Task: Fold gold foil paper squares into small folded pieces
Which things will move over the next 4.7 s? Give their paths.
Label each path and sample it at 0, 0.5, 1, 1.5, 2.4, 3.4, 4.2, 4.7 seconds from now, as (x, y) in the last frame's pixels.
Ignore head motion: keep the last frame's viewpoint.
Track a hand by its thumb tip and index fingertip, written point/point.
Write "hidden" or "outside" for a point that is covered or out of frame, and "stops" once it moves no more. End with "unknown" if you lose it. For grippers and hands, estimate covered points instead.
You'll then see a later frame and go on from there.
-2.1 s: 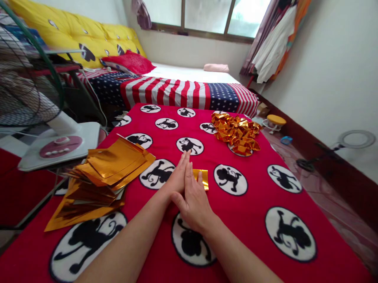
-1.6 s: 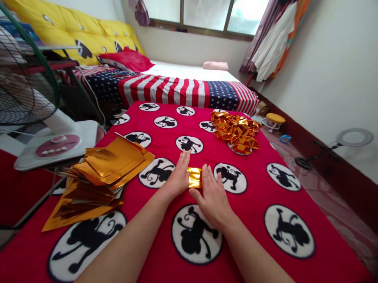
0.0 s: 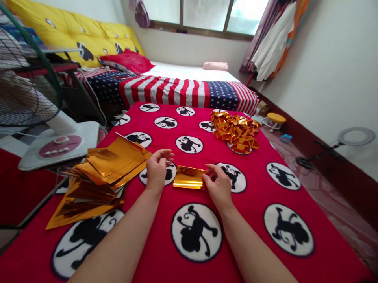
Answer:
gold foil paper sheet with white backing: (190, 178) (194, 166) (195, 164) (194, 174) (205, 160) (193, 171) stops
left hand: (167, 159)/(171, 152) (183, 157)/(183, 156) (190, 163)/(187, 154) (190, 163)/(189, 161) (195, 169)/(195, 170) (187, 166)/(185, 175) (193, 165)/(195, 166) (190, 163)/(182, 157)
right hand: (204, 174)/(205, 165) (214, 167)/(213, 166) (212, 168)/(210, 168) (208, 167)/(206, 168) (215, 166)/(217, 164) (212, 169)/(215, 158) (212, 167)/(209, 169) (211, 169)/(207, 170)

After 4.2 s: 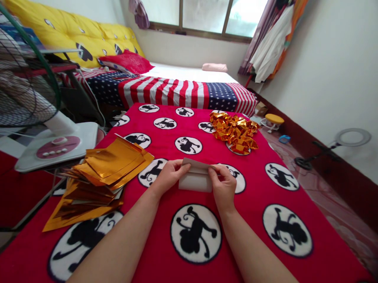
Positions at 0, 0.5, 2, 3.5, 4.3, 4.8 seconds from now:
gold foil paper sheet with white backing: (196, 175) (195, 173) (191, 174) (189, 170) stops
left hand: (192, 166)/(195, 167) (189, 163)/(181, 158) (179, 174)/(191, 175) (182, 172)/(181, 177) (178, 171)/(177, 176) (178, 172)/(177, 173)
right hand: (211, 168)/(209, 170) (211, 170)/(207, 171) (210, 181)/(198, 178) (202, 172)/(204, 176) stops

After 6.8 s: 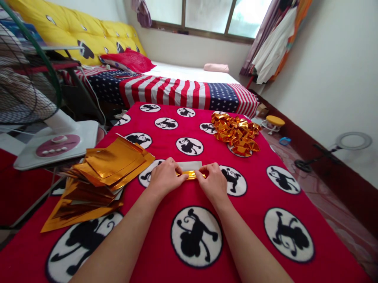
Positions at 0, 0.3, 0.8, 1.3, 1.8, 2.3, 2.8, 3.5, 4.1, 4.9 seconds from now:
left hand: (186, 174)/(181, 174) (188, 176)/(181, 175) (181, 180)/(181, 174) (180, 176)/(181, 175) (184, 177)/(181, 175) (183, 178)/(180, 175) (176, 173)/(174, 173) (176, 173)/(174, 171) (176, 173)/(176, 167) (182, 167)/(179, 162)
right hand: (198, 170)/(200, 172) (192, 176)/(201, 171) (204, 177)/(201, 172) (196, 176)/(201, 172) (190, 171)/(202, 170) (200, 168)/(203, 169) (199, 171)/(203, 169) (199, 172)/(203, 172) (199, 175)/(202, 175) (197, 175)/(198, 178)

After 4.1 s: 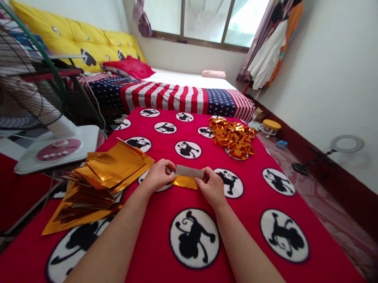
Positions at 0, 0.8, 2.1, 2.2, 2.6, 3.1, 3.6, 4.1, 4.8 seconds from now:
left hand: (174, 176)/(174, 170) (180, 170)/(177, 165) (183, 169)/(184, 163) (187, 173)/(189, 174) (189, 180)/(192, 181) (191, 186)/(193, 182) (190, 190)/(193, 185) (190, 184)/(194, 184) (193, 186)/(194, 187)
right hand: (197, 178)/(200, 178) (195, 178)/(196, 181) (195, 177)/(197, 171) (195, 177)/(198, 170) (199, 179)/(199, 175) (197, 183)/(196, 182) stops

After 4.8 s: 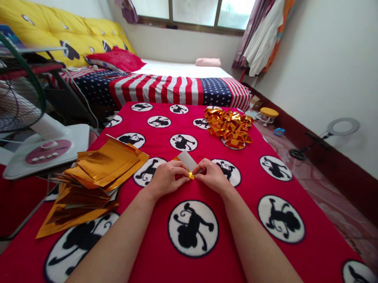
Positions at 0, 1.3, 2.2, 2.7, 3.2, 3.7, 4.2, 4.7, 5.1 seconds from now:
left hand: (190, 178)/(191, 180) (188, 173)/(187, 176) (188, 173)/(186, 175) (188, 172)/(186, 174) (188, 172)/(186, 174) (188, 172)/(185, 172) (181, 173)/(186, 172) (183, 172)/(188, 174) (183, 172)/(183, 172)
right hand: (197, 176)/(193, 175) (197, 175)/(194, 174) (198, 175)/(194, 175) (197, 175)/(194, 175) (193, 174)/(194, 175) (193, 175)/(191, 171) (193, 175)/(189, 171) (191, 173)/(189, 171) (188, 170)/(191, 173)

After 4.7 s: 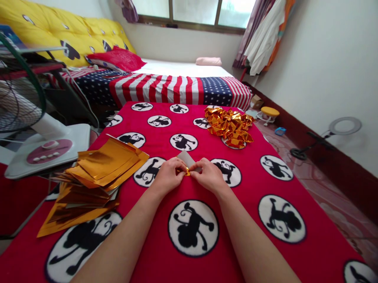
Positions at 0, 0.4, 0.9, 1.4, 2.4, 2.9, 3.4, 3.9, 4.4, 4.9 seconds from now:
right hand: (192, 172)/(189, 171) (188, 170)/(192, 172) (191, 168)/(193, 170) (193, 167)/(192, 169) (200, 175)/(193, 167) (197, 171)/(193, 165) (196, 171)/(193, 162) (195, 169)/(191, 171) (195, 170)/(191, 174) (195, 168)/(195, 170)

